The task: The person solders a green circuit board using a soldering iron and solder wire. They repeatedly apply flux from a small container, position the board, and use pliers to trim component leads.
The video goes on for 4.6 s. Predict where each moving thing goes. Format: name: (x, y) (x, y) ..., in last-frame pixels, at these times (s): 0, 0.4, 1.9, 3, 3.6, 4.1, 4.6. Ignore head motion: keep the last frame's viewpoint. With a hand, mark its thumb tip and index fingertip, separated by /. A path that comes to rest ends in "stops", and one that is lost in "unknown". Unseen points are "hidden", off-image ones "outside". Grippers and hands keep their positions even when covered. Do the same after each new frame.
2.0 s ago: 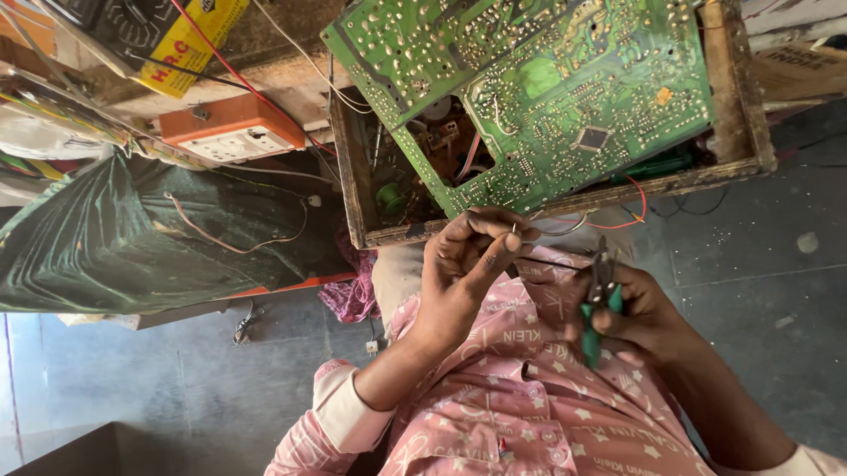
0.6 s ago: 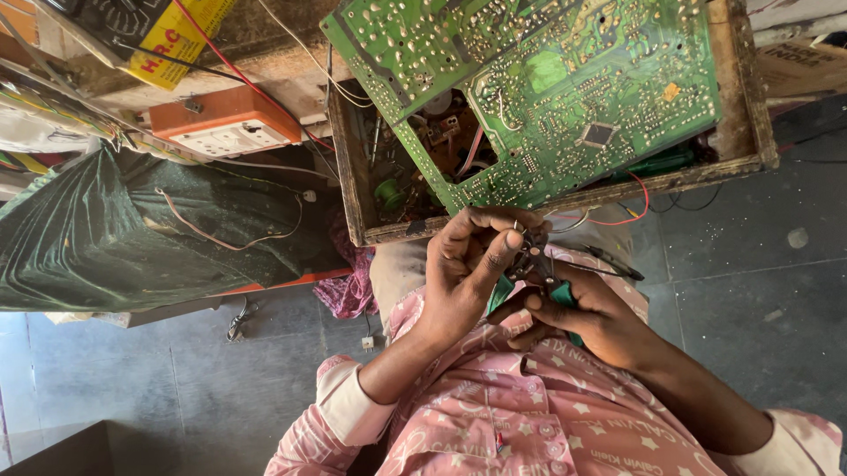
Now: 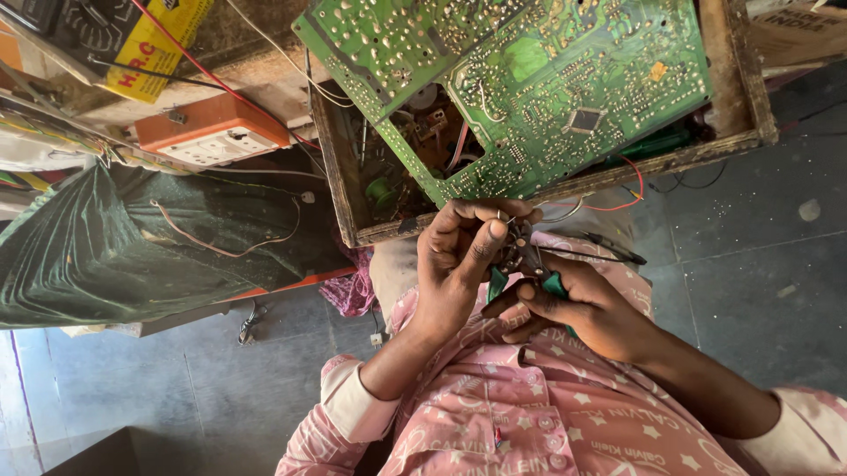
green-handled wire cutter pliers: (524, 264) (525, 268) (707, 144) (676, 141) stops
left hand: (495, 228)/(502, 222) (499, 229)/(506, 223) (399, 165)/(383, 150) (379, 139)/(374, 141) (496, 111)/(475, 126) (400, 126)/(376, 116) (471, 111)/(456, 89)
right hand: (523, 295)/(501, 278) (523, 289)/(508, 282) (687, 158)/(718, 121) unknown

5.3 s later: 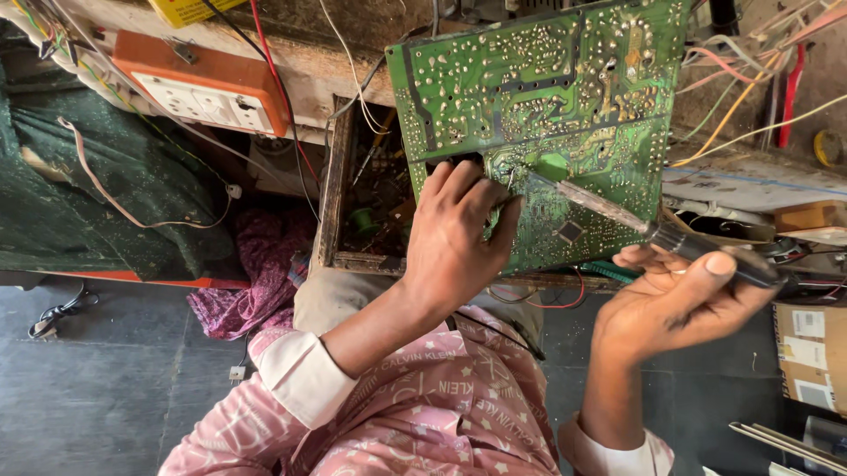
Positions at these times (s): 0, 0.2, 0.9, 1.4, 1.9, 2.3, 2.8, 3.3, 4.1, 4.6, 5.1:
black-handled soldering iron: (654, 233) (640, 234) (638, 236) (622, 261) (619, 268) (649, 272) (641, 271) (627, 266) (627, 264) (622, 262) (651, 260)
right hand: (728, 261)/(738, 250) (715, 261)/(720, 253) (710, 268)/(710, 261) (683, 311)/(773, 320) (675, 319)/(774, 332) (718, 336)/(810, 355) (714, 328)/(807, 341) (673, 302)/(714, 300) (668, 296)/(711, 293) (666, 296)/(701, 293) (703, 299)/(735, 290)

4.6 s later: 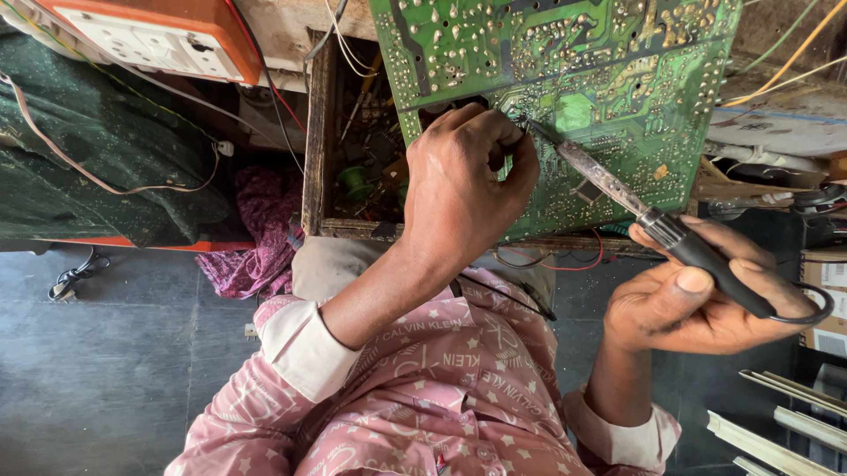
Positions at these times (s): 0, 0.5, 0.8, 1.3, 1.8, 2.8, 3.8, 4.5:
black-handled soldering iron: (654, 222) (690, 220) (709, 217) (719, 215) (776, 175) outside hidden (655, 15)
left hand: (524, 143)/(510, 149) (524, 145)/(509, 148) (523, 142)/(510, 148) (524, 142)/(511, 148) (524, 139)/(504, 147) (529, 128)/(506, 86) (528, 129)/(507, 85) (534, 118)/(514, 87)
right hand: (705, 263)/(749, 259) (752, 267)/(795, 256) (781, 267)/(823, 252) (799, 265)/(830, 250) outside outside unknown

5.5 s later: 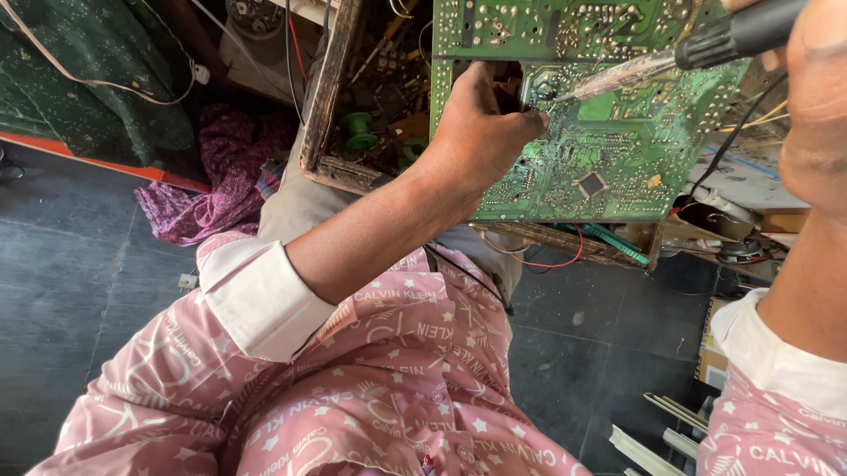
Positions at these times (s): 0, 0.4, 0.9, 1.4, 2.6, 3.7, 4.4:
black-handled soldering iron: hidden hidden hidden hidden (728, 141) (721, 181) (685, 179)
left hand: (546, 118)/(528, 77) (544, 116)/(530, 72) (544, 115)/(532, 68) (541, 115)/(527, 72) (533, 118)/(519, 73) (530, 145)/(516, 136) (539, 116)/(524, 118)

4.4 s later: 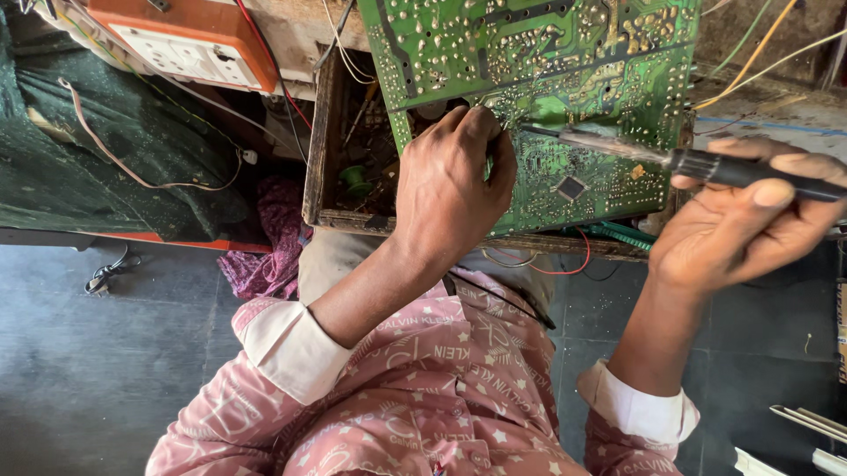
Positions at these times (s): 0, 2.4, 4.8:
left hand: (503, 134)/(489, 140) (392, 136)/(378, 91) (406, 160)/(432, 113)

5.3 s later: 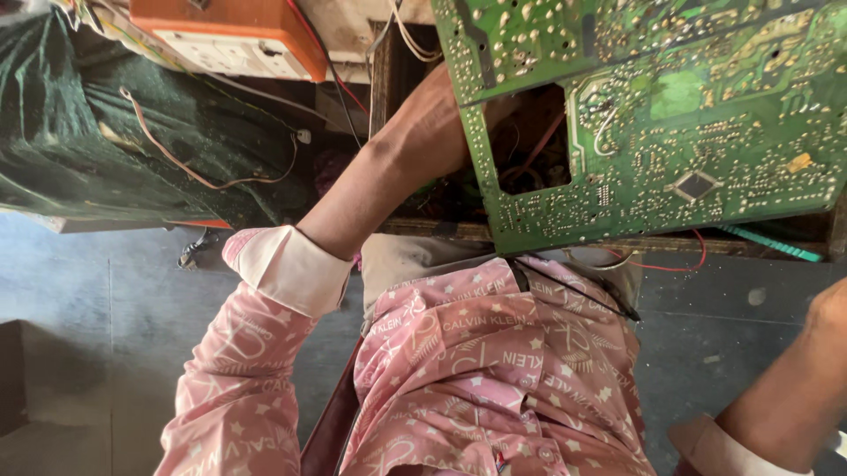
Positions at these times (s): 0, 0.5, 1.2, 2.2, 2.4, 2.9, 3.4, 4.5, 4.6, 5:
thin silvery wire piece: hidden hidden hidden (564, 282) (564, 289) (549, 297) (534, 305) (532, 306) (533, 306) hidden
left hand: (511, 93)/(528, 76) (494, 110)/(499, 105) (482, 275)/(504, 266) (537, 295)/(538, 295) (539, 295)/(543, 300) (531, 328)/(544, 305) (530, 331)/(526, 312) (526, 333)/(518, 312) (527, 336)/(525, 309) (529, 337)/(523, 319)

